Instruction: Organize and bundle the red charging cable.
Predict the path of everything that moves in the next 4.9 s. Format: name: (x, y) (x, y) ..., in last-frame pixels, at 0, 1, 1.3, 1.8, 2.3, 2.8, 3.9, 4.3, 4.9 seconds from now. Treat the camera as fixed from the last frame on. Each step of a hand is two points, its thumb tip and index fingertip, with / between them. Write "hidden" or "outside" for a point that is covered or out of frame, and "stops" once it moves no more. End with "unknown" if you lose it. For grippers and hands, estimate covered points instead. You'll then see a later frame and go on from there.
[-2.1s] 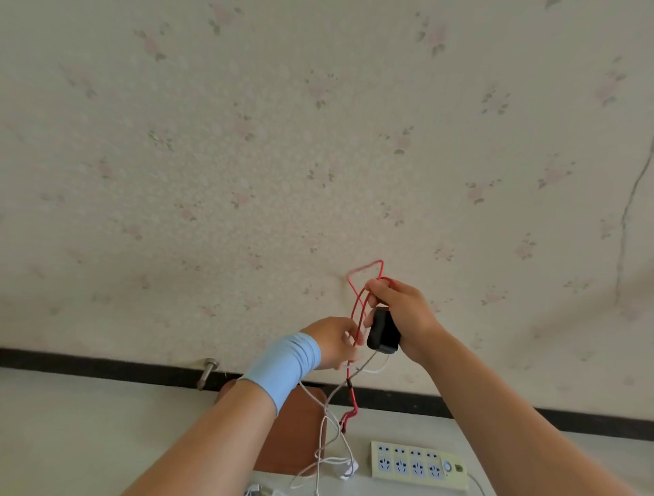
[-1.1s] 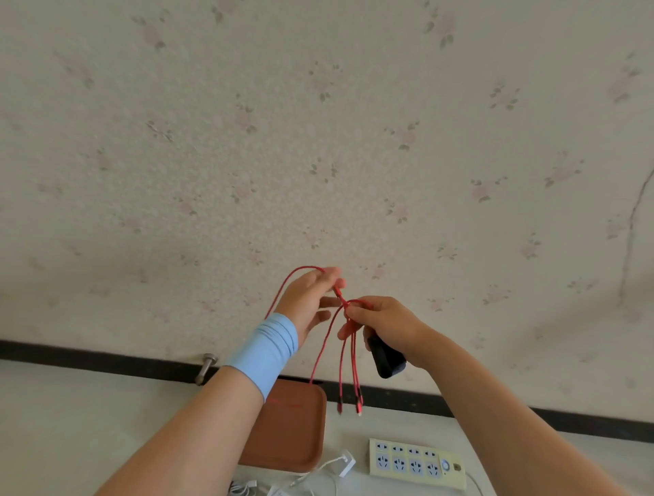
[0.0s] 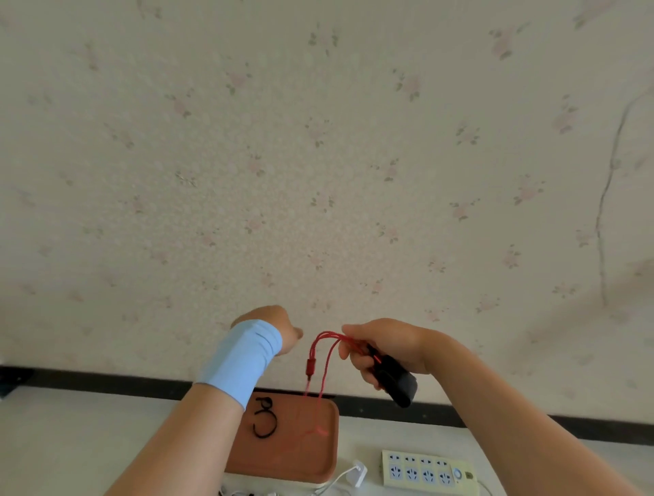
red charging cable with black adapter: (342, 343) (378, 301) (372, 295) (364, 330) (377, 322) (383, 310) (360, 344) (368, 303) (367, 325)
left hand: (296, 327)/(282, 336) (352, 315)/(346, 335) (344, 262)/(347, 285) (343, 260)/(347, 288) (314, 258)/(302, 253) (335, 284)/(344, 278) (332, 296)/(347, 262) (376, 305)/(373, 323) (340, 261)/(341, 292)
right hand: (344, 335)/(344, 360) (422, 309)/(415, 315) (380, 332)/(377, 343) (345, 363)/(351, 379) (383, 351)/(391, 365) (372, 332)/(375, 353) (377, 346)/(378, 373) (401, 293)/(396, 316) (326, 353)/(348, 363)

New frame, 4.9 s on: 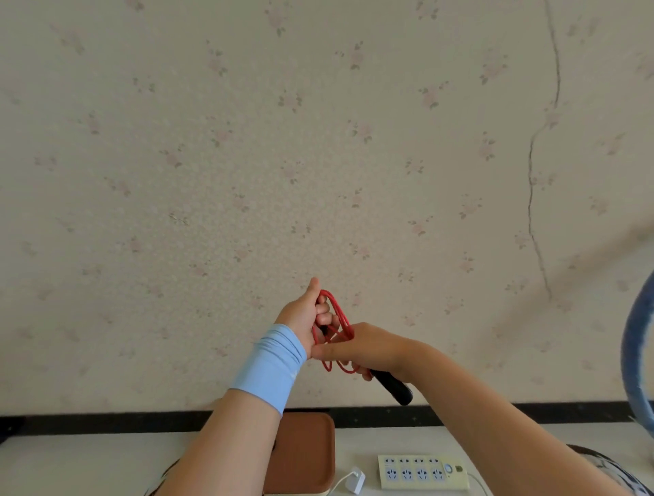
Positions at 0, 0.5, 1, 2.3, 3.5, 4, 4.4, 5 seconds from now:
red charging cable with black adapter: (342, 327) (342, 334) (335, 323) (242, 379) (249, 397) (254, 378) (279, 333) (316, 332)
black velcro cable tie: (263, 422) (263, 422) (263, 422) (263, 422) (261, 417) (261, 381) (296, 335) (340, 327)
left hand: (317, 278)/(319, 303) (323, 279)/(325, 293) (301, 270)/(321, 283) (244, 379)/(244, 387) (251, 408)/(244, 409) (262, 389)/(255, 391) (291, 339)/(292, 350) (325, 337)/(326, 354)
right hand: (310, 352)/(330, 360) (332, 362)/(334, 369) (330, 344)/(339, 351) (290, 407)/(281, 406) (272, 424)/(265, 427) (266, 386)/(264, 381) (290, 343)/(296, 333) (355, 301)/(351, 304)

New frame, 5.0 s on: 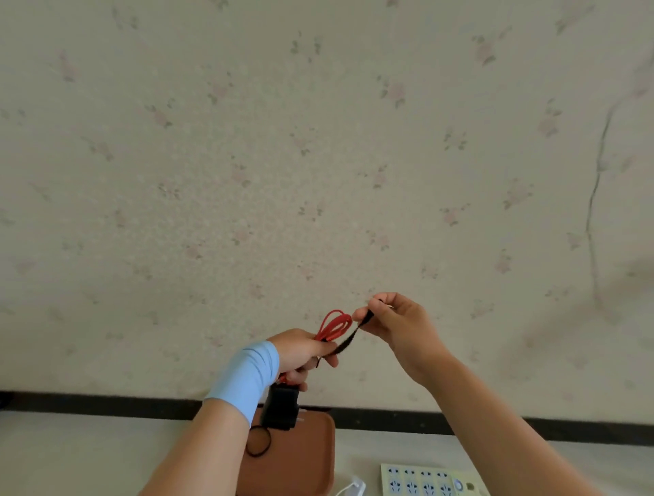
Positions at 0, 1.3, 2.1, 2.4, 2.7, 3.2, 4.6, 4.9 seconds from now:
red charging cable with black adapter: (322, 335) (286, 316) (317, 327) (312, 303) (322, 315) (332, 368) (348, 335) (300, 395)
black velcro cable tie: (353, 333) (328, 370) (339, 336) (320, 319) (323, 322) (337, 354) (344, 325) (327, 337)
left hand: (332, 343)/(333, 364) (300, 322)/(300, 330) (322, 314)/(331, 325) (305, 292)/(334, 301) (319, 300)/(331, 321) (336, 348)/(323, 369) (338, 311)/(333, 335) (316, 331)/(319, 346)
right hand: (372, 303)/(367, 307) (307, 326)/(304, 330) (319, 317)/(325, 328) (324, 331)/(318, 337) (329, 333)/(324, 337) (351, 334)/(338, 334) (363, 302)/(356, 303) (332, 324)/(328, 322)

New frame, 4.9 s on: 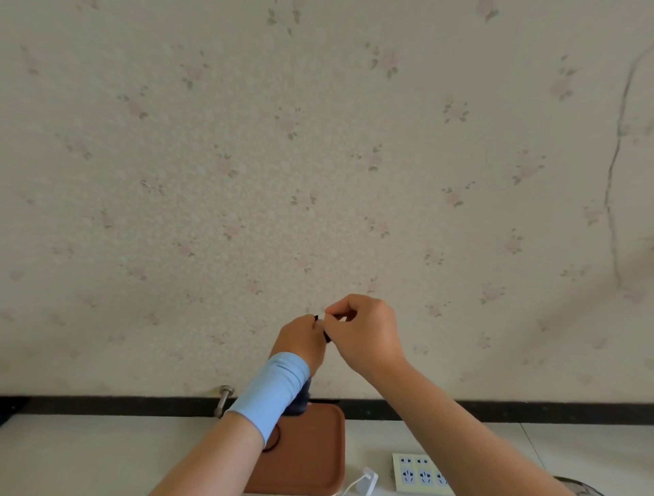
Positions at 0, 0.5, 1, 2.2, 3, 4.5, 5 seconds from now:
red charging cable with black adapter: (300, 394) (313, 311) (324, 333) (283, 395) (288, 361) (291, 336) (269, 343)
black velcro cable tie: (325, 332) (310, 306) (312, 331) (314, 347) (296, 341) (280, 326) (251, 336)
left hand: (315, 326)/(318, 342) (306, 293)/(314, 310) (320, 311)/(322, 335) (315, 328)/(318, 346) (308, 332)/(309, 334) (298, 327)/(305, 328) (281, 334)/(272, 330)
right hand: (330, 319)/(325, 318) (319, 328)/(318, 320) (335, 329)/(324, 335) (323, 332)/(325, 347) (313, 340)/(306, 335) (300, 323)/(296, 334) (269, 332)/(264, 335)

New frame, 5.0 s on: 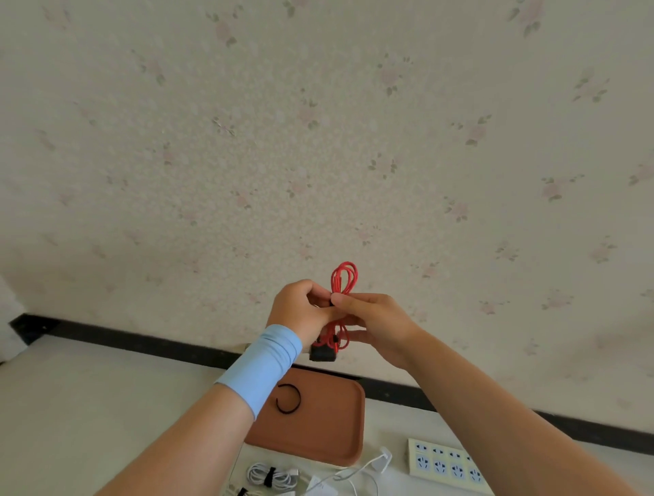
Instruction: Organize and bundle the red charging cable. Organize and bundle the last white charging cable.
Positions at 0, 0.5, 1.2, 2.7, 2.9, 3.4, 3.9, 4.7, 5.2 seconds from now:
red charging cable with black adapter: (336, 312) (301, 343) (286, 408) (321, 486) stops
white charging cable with white adapter: (365, 473) (365, 473) (365, 473) (362, 486) (370, 458) (372, 398) (386, 342) (398, 280) (418, 281)
black velcro cable tie: (335, 301) (301, 355) (271, 401) hidden hidden outside stops
left hand: (345, 304)/(334, 299) (298, 313)/(300, 274) (270, 388)/(273, 380) (363, 442)/(366, 434) (364, 426)/(365, 431) (372, 327)/(384, 342) (404, 244)/(410, 257) (387, 245)/(406, 257) (389, 243)/(404, 244)
right hand: (334, 300)/(325, 303) (296, 339)/(300, 337) (304, 439)/(302, 429) (378, 434)/(373, 447) (380, 398)/(377, 412) (407, 366)/(390, 355) (371, 324)/(371, 334) (401, 257)/(391, 284) (413, 243)/(407, 263)

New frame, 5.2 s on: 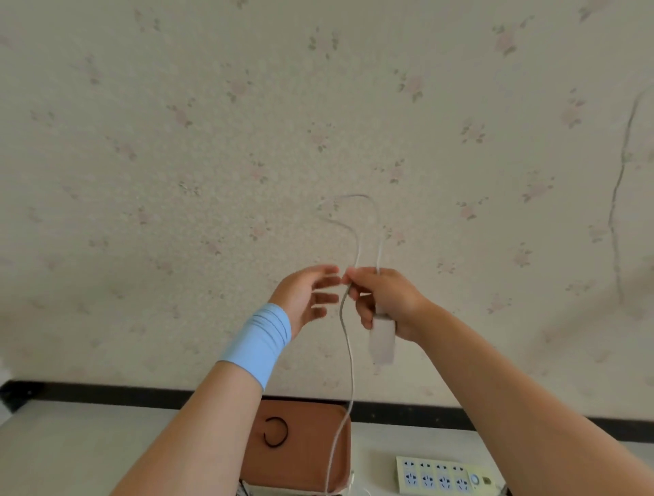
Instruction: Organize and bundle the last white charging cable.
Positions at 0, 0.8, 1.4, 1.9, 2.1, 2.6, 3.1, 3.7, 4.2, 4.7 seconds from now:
white charging cable with white adapter: (349, 302) (343, 317) (347, 327) (351, 333) (358, 335) (342, 333) (347, 340) (337, 346) (357, 342) (351, 337)
left hand: (329, 272)/(343, 271) (283, 246)/(304, 250) (338, 280)/(352, 288) (338, 302)/(351, 300) (353, 312)/(369, 320) (330, 285)/(343, 287) (339, 334)/(345, 323) (319, 290)/(330, 287) (369, 363)/(376, 364) (308, 286)/(315, 276)
right hand: (346, 270)/(343, 287) (346, 329)/(343, 342) (357, 301)/(352, 310) (349, 290)/(346, 304) (362, 275)/(355, 286) (344, 357)/(332, 354) (345, 277)/(337, 294) (334, 338)/(329, 357) (354, 277)/(342, 293) (347, 336)/(345, 360)

